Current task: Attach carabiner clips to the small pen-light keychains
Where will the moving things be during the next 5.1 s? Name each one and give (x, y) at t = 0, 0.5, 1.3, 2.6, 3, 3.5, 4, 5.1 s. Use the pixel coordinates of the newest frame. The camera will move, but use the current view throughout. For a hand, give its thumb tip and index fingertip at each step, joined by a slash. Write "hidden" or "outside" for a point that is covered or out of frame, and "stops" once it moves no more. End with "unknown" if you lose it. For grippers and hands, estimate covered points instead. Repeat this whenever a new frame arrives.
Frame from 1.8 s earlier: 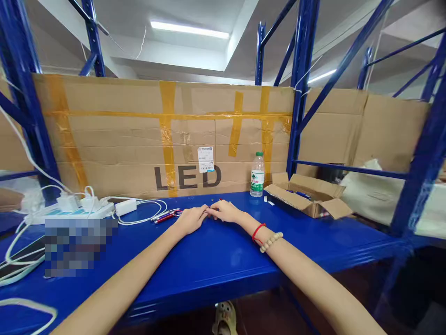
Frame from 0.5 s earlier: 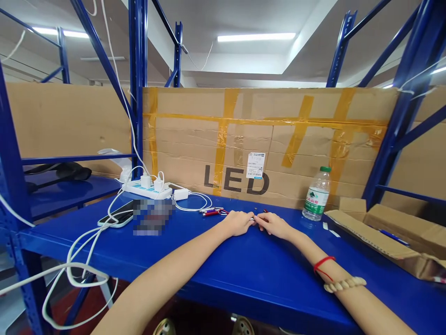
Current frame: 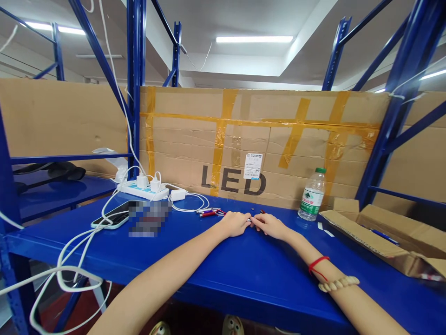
right hand: (250, 217)/(253, 228) (249, 217)/(255, 227) (249, 218)/(255, 227) (246, 220)/(266, 228) (247, 219)/(265, 229) (252, 217)/(264, 231) (253, 224)/(265, 230) (258, 228)/(264, 228)

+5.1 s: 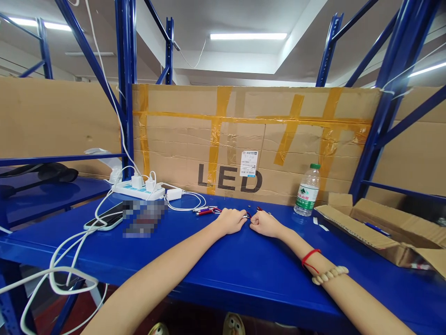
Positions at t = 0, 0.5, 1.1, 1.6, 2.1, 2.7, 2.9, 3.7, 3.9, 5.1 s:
left hand: (247, 218)/(244, 217) (247, 218)/(244, 217) (247, 217)/(243, 216) (245, 210)/(244, 209) (246, 209)/(246, 209) (247, 210)/(247, 212) stops
right hand: (255, 225)/(261, 225) (254, 226)/(261, 226) (257, 220)/(260, 221) (251, 203)/(251, 204) (248, 208)/(246, 206) (250, 210)/(249, 205) (250, 209)/(249, 205) (249, 209)/(248, 209) (249, 210)/(250, 212) (246, 209)/(252, 215)

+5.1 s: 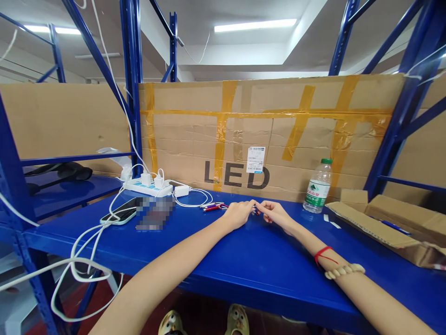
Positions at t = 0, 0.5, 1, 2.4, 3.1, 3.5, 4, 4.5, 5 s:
right hand: (254, 206)/(260, 211) (254, 206)/(255, 208) (256, 206)/(253, 202) (254, 205)/(252, 203) (257, 202)/(255, 202) (256, 202)/(254, 200) (259, 208)/(256, 206) (259, 212)/(260, 211) (257, 216)/(260, 216)

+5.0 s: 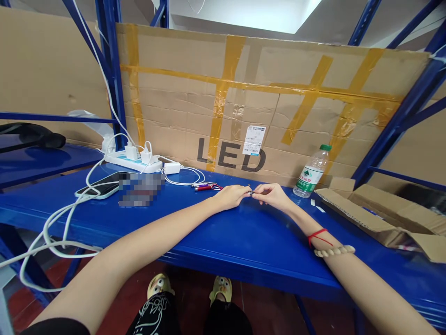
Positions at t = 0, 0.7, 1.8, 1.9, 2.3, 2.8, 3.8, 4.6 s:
dark blue pen-light: (251, 192) (250, 187) (232, 175) (235, 177) (236, 181) (236, 181) (239, 182) (241, 184)
left hand: (249, 195)/(252, 195) (249, 189)/(253, 185) (237, 176)/(235, 178) (239, 179)/(237, 181) (239, 185)/(237, 185) (238, 184)/(237, 185) (242, 185)/(241, 185) (242, 186)/(244, 187)
right hand: (250, 197)/(253, 197) (251, 187)/(251, 192) (264, 190)/(260, 189) (259, 193)/(258, 194) (260, 197)/(259, 197) (259, 194)/(254, 193) (249, 189)/(248, 191) (246, 193)/(246, 197)

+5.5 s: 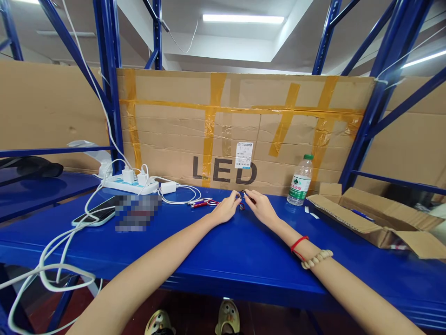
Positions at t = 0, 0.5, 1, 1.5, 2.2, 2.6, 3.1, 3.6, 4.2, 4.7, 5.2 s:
dark blue pen-light: (238, 195) (237, 195) (237, 195) (237, 196) (228, 205) hidden hidden hidden hidden hidden hidden
red pen-light: hidden hidden hidden hidden hidden (256, 202) (253, 193) (241, 198) (221, 187) (235, 196) (238, 201)
left hand: (240, 199)/(241, 199) (241, 199)/(240, 200) (242, 199)/(238, 200) (237, 200)/(236, 200) (224, 204)/(223, 203) (220, 204)/(223, 197) (233, 202)/(234, 197) (235, 196)/(236, 195) (226, 186)/(226, 185) (239, 196)/(242, 196) (244, 205)/(244, 203)
right hand: (245, 195)/(241, 197) (244, 196)/(240, 197) (243, 197)/(240, 200) (243, 200)/(237, 199) (245, 206)/(238, 202) (258, 205)/(258, 196) (258, 196)/(257, 197) (247, 202)/(244, 198) (255, 207)/(251, 207) (257, 208)/(258, 207) (245, 199)/(242, 198)

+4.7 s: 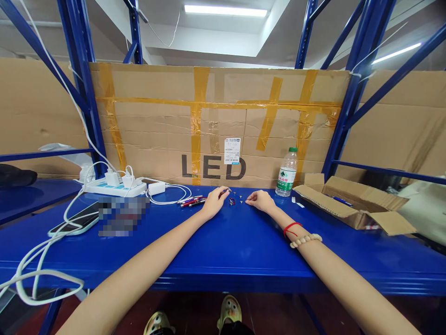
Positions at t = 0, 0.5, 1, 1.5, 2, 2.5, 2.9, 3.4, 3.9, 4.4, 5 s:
small red carabiner clip: (231, 202) (231, 202) (231, 202) (231, 202) (231, 202) (231, 202) (237, 204) (239, 202) (239, 193) (236, 197) (231, 201)
left hand: (228, 192)/(231, 192) (233, 200)/(234, 199) (233, 201)/(236, 202) (231, 200)/(234, 197) (231, 200)/(233, 198) (225, 192)/(226, 190) (224, 192)/(225, 189) (229, 196)/(230, 194) (231, 199)/(232, 197) (231, 200)/(233, 197) (227, 198)/(227, 196)
right hand: (247, 202)/(248, 202) (234, 195)/(231, 194) (232, 198)/(231, 198) (232, 197)/(231, 196) (233, 196)/(232, 196) (236, 196)/(235, 197) (234, 207)/(234, 209) (234, 207)/(233, 207) (235, 192)/(234, 193) (232, 196)/(232, 197) (244, 197)/(243, 195)

